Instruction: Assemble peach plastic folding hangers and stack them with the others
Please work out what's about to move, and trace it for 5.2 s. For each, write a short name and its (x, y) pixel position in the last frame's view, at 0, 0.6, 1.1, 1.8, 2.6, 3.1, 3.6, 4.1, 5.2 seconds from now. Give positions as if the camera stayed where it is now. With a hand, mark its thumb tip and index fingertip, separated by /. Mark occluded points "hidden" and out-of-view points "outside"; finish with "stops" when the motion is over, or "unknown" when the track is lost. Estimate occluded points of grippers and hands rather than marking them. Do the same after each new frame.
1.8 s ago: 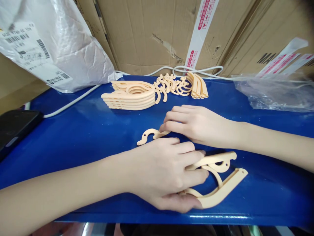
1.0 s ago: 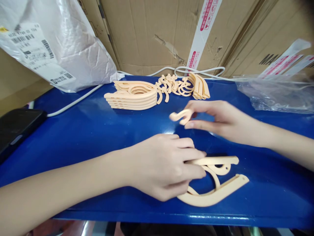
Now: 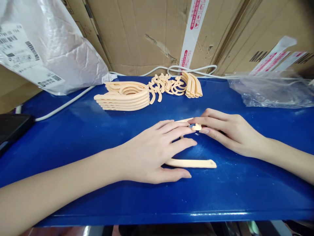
peach plastic folding hanger body: (176, 143) (177, 138) (177, 137) (185, 141) (180, 135) stops
small peach plastic hook piece: (198, 127) (206, 121) (206, 127) (205, 134) (211, 131) stops
left hand: (189, 172)/(193, 146) (183, 155)/(184, 153) (184, 155)/(186, 152) (190, 162)/(192, 158) (189, 152)/(193, 144) (188, 155)/(191, 149) (187, 154)/(188, 147) stops
right hand: (204, 130)/(192, 125) (208, 122)/(211, 130) (205, 133)/(203, 134) (206, 132)/(205, 135) (201, 142)/(203, 137) (203, 143)/(203, 137) (202, 142)/(204, 138) (200, 141)/(203, 137) (201, 142)/(204, 141)

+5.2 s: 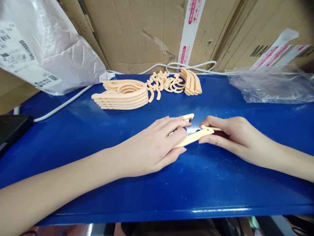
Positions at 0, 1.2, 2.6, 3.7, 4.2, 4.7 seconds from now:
small peach plastic hook piece: (211, 128) (209, 130) (210, 136) stops
right hand: (201, 139)/(204, 139) (199, 141)/(202, 137) (198, 146)/(202, 140) (197, 148)/(203, 141) stops

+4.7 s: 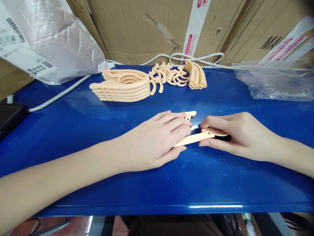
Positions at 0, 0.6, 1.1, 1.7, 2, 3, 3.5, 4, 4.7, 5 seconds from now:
right hand: (202, 144)/(205, 136) (202, 144)/(205, 136) (201, 144)/(205, 136) (202, 144)/(206, 137) (202, 144)/(205, 136) (201, 145)/(205, 137) (201, 144)/(211, 139) (202, 144)/(215, 139) (202, 146)/(216, 138) (203, 144)/(213, 138)

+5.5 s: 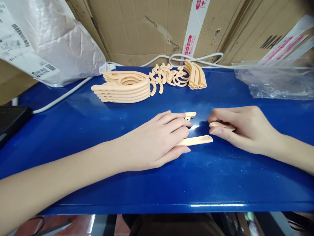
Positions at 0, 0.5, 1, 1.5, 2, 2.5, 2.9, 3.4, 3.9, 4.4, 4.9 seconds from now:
small peach plastic hook piece: (222, 127) (220, 125) (220, 127) (220, 129) (219, 130) (218, 129) (218, 129) (218, 130) (218, 130) (216, 130) (205, 131)
left hand: (191, 152)/(181, 147) (190, 151)/(182, 146) (190, 151)/(183, 146) (189, 152)/(182, 147) (189, 151)/(182, 146) (189, 151)/(182, 146) (189, 152)/(182, 146) (189, 152)/(181, 146) (189, 152)/(181, 146) (187, 153)/(183, 141) (188, 149)/(183, 140)
right hand: (208, 130)/(214, 131) (204, 129)/(208, 128) (204, 132)/(208, 131) (204, 135)/(208, 133) (203, 134)/(208, 132) (203, 134)/(207, 131) (202, 134)/(208, 132) (203, 134)/(207, 131) (203, 135)/(208, 132) (202, 136)/(204, 132) (207, 137)/(198, 133)

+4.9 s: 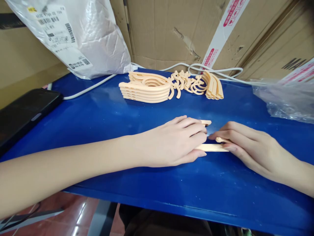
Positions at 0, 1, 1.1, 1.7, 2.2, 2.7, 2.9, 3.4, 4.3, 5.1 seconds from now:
peach plastic folding hanger body: (195, 138) (197, 132) (196, 132) (198, 132) (201, 134) (197, 130) (196, 129) (196, 132) stops
small peach plastic hook piece: (224, 140) (230, 137) (230, 136) (235, 137) (229, 140) (233, 136) (231, 136) (231, 139) (230, 139) (227, 140)
left hand: (207, 155)/(200, 145) (208, 148)/(201, 146) (208, 148)/(202, 145) (209, 150)/(200, 149) (210, 151)/(202, 150) (206, 146)/(196, 147) stops
right hand: (226, 146)/(215, 141) (224, 143)/(220, 142) (223, 143)/(219, 142) (223, 144)/(225, 145) (227, 150)/(230, 147) (224, 143)/(225, 142) (221, 144)/(222, 144) (223, 147)/(225, 144) (221, 148)/(227, 146) (219, 147)/(223, 146)

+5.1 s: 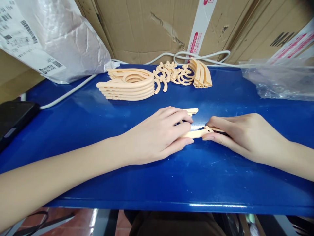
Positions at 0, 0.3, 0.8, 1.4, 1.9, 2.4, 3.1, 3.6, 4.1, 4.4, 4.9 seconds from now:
peach plastic folding hanger body: (181, 126) (181, 127) (181, 126) (181, 127) (182, 126) (184, 127) (186, 128) stops
small peach plastic hook piece: (214, 129) (215, 130) (215, 130) (216, 130) (216, 131) (221, 133) (224, 135) (226, 137) (228, 138) stops
left hand: (192, 141)/(186, 140) (191, 143)/(185, 141) (192, 142)/(185, 142) (192, 142)/(185, 141) (193, 142)/(187, 141) (194, 143)/(189, 141) (196, 142)/(191, 144) (196, 144)/(191, 146) stops
right hand: (206, 138)/(212, 136) (207, 140)/(214, 138) (208, 138)/(213, 136) (208, 139)/(215, 136) (208, 139)/(217, 136) (208, 138)/(218, 135) (210, 137)/(217, 133) (209, 139)/(215, 133) (209, 141)/(217, 138) stops

